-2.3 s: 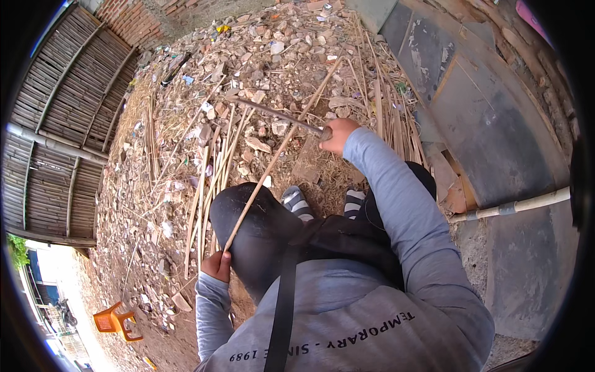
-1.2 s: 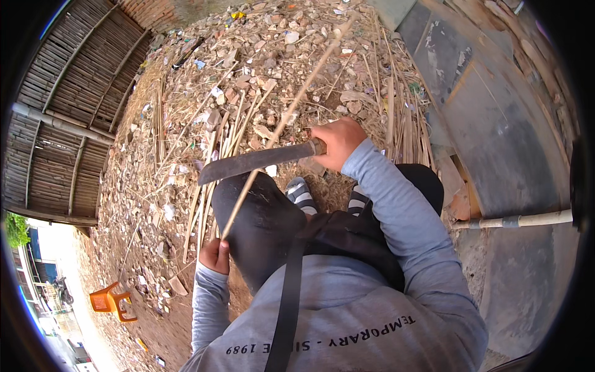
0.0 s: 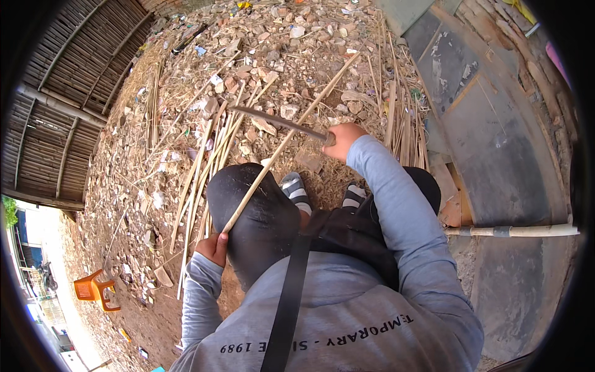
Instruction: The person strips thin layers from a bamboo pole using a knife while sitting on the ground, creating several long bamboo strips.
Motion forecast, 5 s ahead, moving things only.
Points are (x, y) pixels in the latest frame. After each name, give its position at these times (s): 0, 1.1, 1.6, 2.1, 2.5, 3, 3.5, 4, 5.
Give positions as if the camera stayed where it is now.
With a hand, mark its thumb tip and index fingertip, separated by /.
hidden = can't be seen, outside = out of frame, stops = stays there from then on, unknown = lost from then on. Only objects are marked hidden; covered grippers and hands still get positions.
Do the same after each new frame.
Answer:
long machete knife: (284, 122) (275, 145) (276, 156) (278, 148) (285, 136) (281, 136) (279, 137) (278, 135) (284, 132)
long thin bamboo strip: (287, 139) (286, 148) (295, 148) (295, 151) (296, 150) stops
right hand: (325, 151)/(329, 140) (322, 159)/(325, 147) (322, 170)/(325, 153) (323, 168)/(328, 153) (324, 161)/(331, 149) (322, 162)/(329, 150) (322, 161)/(325, 146) stops

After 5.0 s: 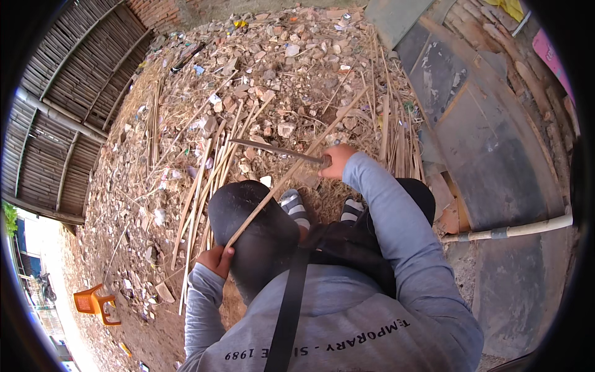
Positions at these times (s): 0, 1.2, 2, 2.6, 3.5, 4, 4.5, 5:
long machete knife: (282, 151) (298, 130) (296, 138) (303, 128) (278, 158) (281, 146) stops
right hand: (322, 174)/(325, 161) (327, 163)/(333, 156) (325, 168)/(330, 159) (328, 162)/(333, 154) (319, 180)/(322, 166) (322, 174)/(325, 164) (320, 174)/(323, 162) (317, 175)/(323, 160)

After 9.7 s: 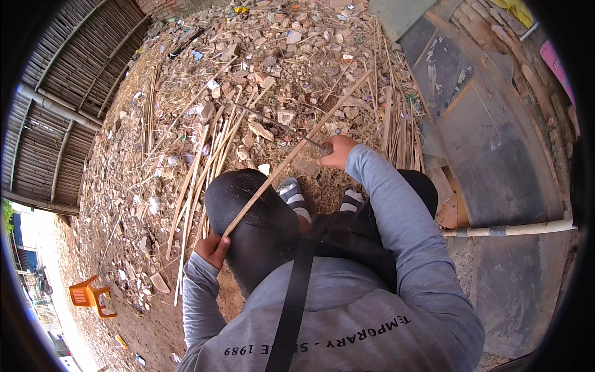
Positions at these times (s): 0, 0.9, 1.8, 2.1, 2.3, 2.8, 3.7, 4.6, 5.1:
long machete knife: (280, 125) (278, 125) (273, 148) (286, 134) (311, 107) (299, 119) (276, 130) (287, 131) (292, 123)
right hand: (319, 163)/(326, 154) (318, 158)/(324, 145) (326, 156)/(330, 144) (327, 156)/(331, 145) (334, 148)/(339, 139) (332, 152)/(335, 143) (323, 155)/(327, 142) (323, 160)/(326, 148) (325, 159)/(326, 142)

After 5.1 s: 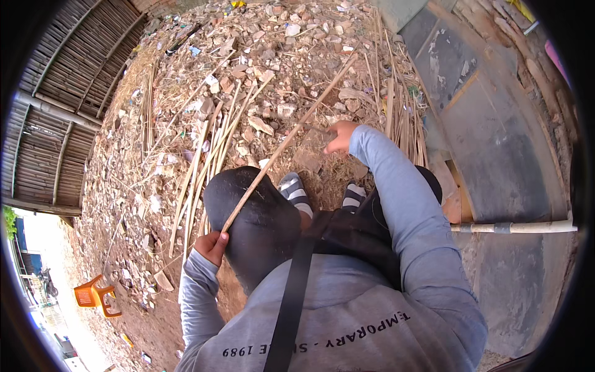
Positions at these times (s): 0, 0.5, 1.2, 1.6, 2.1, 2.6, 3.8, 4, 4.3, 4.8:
long machete knife: (292, 118) (273, 139) (275, 142) (270, 136) (273, 124) (267, 123) (268, 125) (268, 123) (270, 123) (268, 131)
long thin bamboo strip: (285, 141) (288, 139) (279, 137) (275, 134) (279, 136) stops
right hand: (326, 154)/(328, 137) (320, 157)/(321, 143) (324, 154)/(319, 138) (319, 150)/(318, 134) (320, 143)/(322, 134) (315, 143)/(318, 131) stops

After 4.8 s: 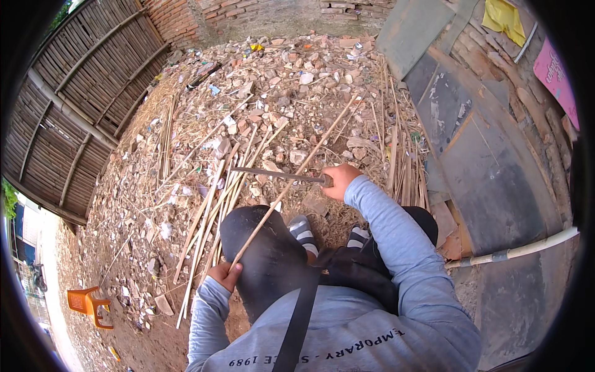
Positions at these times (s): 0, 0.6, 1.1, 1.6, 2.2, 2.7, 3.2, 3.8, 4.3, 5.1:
long machete knife: (282, 175) (282, 174) (281, 173) (282, 172) (281, 172) (283, 172) (278, 170) (293, 165) (283, 172) (281, 184)
long thin bamboo strip: (293, 179) (292, 179) (292, 178) (292, 179) (293, 177) (292, 178) (291, 176) (289, 183) (284, 183) (296, 194)
left hand: (240, 265)/(237, 276) (239, 265)/(236, 275) (239, 266)/(236, 275) (239, 266)/(237, 274) (239, 266)/(237, 274) (239, 266)/(238, 274) (238, 265)/(237, 275) (239, 264)/(233, 275) (236, 266)/(230, 275) (234, 270)/(226, 281)

